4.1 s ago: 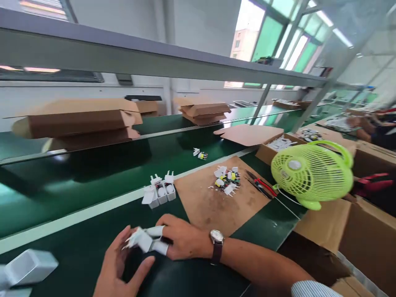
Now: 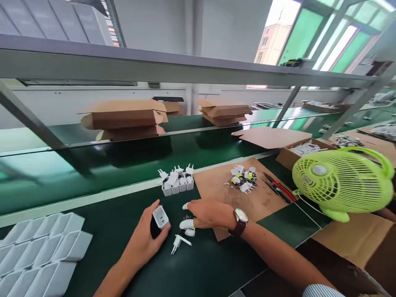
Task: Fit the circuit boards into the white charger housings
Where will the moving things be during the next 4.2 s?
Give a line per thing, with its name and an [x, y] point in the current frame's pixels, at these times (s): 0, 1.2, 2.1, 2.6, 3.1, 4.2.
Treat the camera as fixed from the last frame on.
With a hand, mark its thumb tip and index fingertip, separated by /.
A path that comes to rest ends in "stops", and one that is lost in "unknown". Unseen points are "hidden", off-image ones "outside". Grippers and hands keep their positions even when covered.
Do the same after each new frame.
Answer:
white charger housing: [161, 217] [160, 215] [165, 220] [165, 220] [166, 221] [171, 219]
circuit board with plug cap: [187, 230] [166, 213] [159, 214] [161, 213] [163, 212] hidden
left hand: [164, 222]/[157, 202] [164, 223]/[155, 199] [163, 227]/[165, 204] [165, 225]/[164, 202] [166, 226]/[164, 202] [170, 231]/[164, 201]
right hand: [189, 218]/[190, 213] [188, 219]/[177, 201] [186, 219]/[169, 207] [187, 219]/[171, 206] [190, 220]/[172, 209] [183, 215]/[175, 204]

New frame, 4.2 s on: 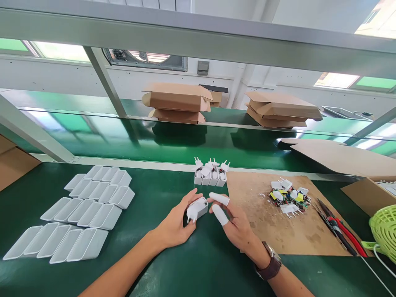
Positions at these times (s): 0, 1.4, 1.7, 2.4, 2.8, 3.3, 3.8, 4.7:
left hand: [195, 218]/[195, 189] [215, 209]/[215, 191] [193, 199]/[195, 194] [187, 203]/[195, 200] [188, 199]/[192, 198] [201, 218]/[196, 197] [207, 227]/[192, 190] [188, 199]/[189, 191]
right hand: [214, 210]/[208, 197] [202, 225]/[200, 217] [198, 219]/[199, 208] [207, 217]/[196, 211] [205, 218]/[197, 211] [206, 205]/[196, 210] [205, 209]/[200, 199] [207, 215]/[199, 206]

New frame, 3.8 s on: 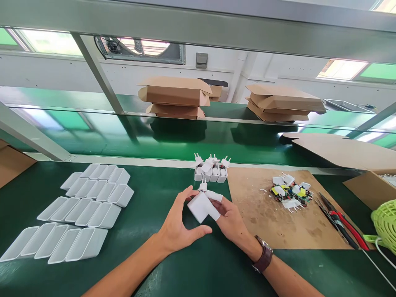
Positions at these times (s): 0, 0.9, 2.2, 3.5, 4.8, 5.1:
row of white chargers: [211, 172] [211, 172] [211, 172] [211, 172] [206, 151] [203, 143]
left hand: [208, 224]/[192, 187] [188, 196]/[189, 188] [199, 223]/[185, 183] [204, 220]/[192, 192] [192, 154]/[189, 145] [195, 146]/[187, 138]
right hand: [205, 205]/[200, 196] [207, 212]/[200, 203] [212, 208]/[201, 205] [206, 202]/[198, 201] [217, 161]/[217, 150] [215, 155]/[214, 143]

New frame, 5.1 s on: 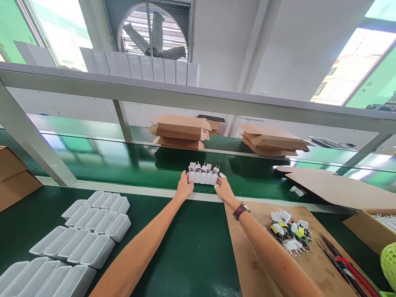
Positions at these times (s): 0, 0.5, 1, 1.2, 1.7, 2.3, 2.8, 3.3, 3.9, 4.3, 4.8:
row of white chargers: [203, 176] [173, 177] stops
white charger housing: hidden hidden [158, 223] [190, 231] [186, 234] [190, 242] [182, 240] [185, 240] [186, 243] stops
circuit board with plug cap: hidden hidden [280, 224] [278, 228] [214, 233] [213, 236] [210, 227] [202, 240] [200, 242] [201, 242] hidden
left hand: [195, 177]/[188, 169] [157, 220]/[158, 208] [157, 230]/[152, 235] [192, 243]/[185, 245] [185, 245]/[179, 250] [189, 256]/[188, 222] [189, 257]/[184, 218] [187, 248]/[190, 222] [186, 249]/[191, 223] [189, 252]/[192, 224] [190, 246]/[192, 225]
right hand: [214, 186]/[213, 174] [224, 196]/[227, 182] [276, 217]/[279, 213] [279, 239]/[275, 236] [216, 236]/[214, 221] [225, 243]/[210, 224] [216, 238]/[214, 215] [212, 253]/[206, 234] [212, 255]/[204, 233] [210, 254]/[201, 234] [210, 245]/[204, 235]

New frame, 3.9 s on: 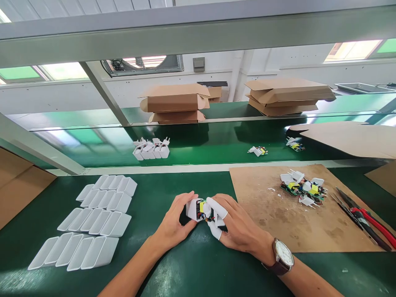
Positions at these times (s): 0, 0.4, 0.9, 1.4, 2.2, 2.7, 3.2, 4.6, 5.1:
white charger housing: [194, 210] [195, 210] [195, 209] [198, 212] [202, 213] [200, 210] [203, 212] [228, 187] [228, 187]
circuit board with plug cap: [258, 151] [258, 151] [258, 151] [258, 151] [258, 151] [258, 151] [258, 151] [218, 144] [240, 144]
circuit board with plug cap: [295, 144] [295, 144] [295, 144] [295, 144] [295, 144] [295, 144] [295, 144] [295, 144] [311, 147]
left hand: [194, 215]/[194, 194] [197, 218]/[196, 195] [196, 213]/[196, 195] [191, 207]/[196, 190] [191, 209]/[194, 196] [188, 203]/[190, 193] [203, 222]/[190, 197] [217, 146]/[214, 141] [242, 148]/[237, 140]
right hand: [218, 219]/[206, 202] [215, 218]/[203, 203] [214, 211]/[207, 203] [203, 222]/[193, 215] [211, 218]/[200, 214] [205, 219]/[196, 209] [207, 204]/[198, 207] unknown

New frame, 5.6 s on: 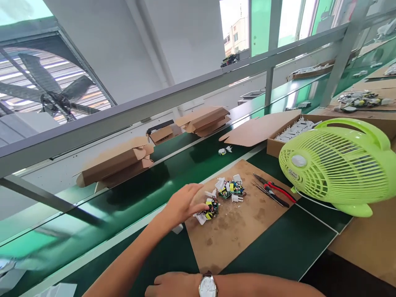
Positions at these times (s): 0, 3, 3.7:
left hand: [207, 207]/[205, 189] [140, 291]/[128, 255] [138, 283]/[127, 254]

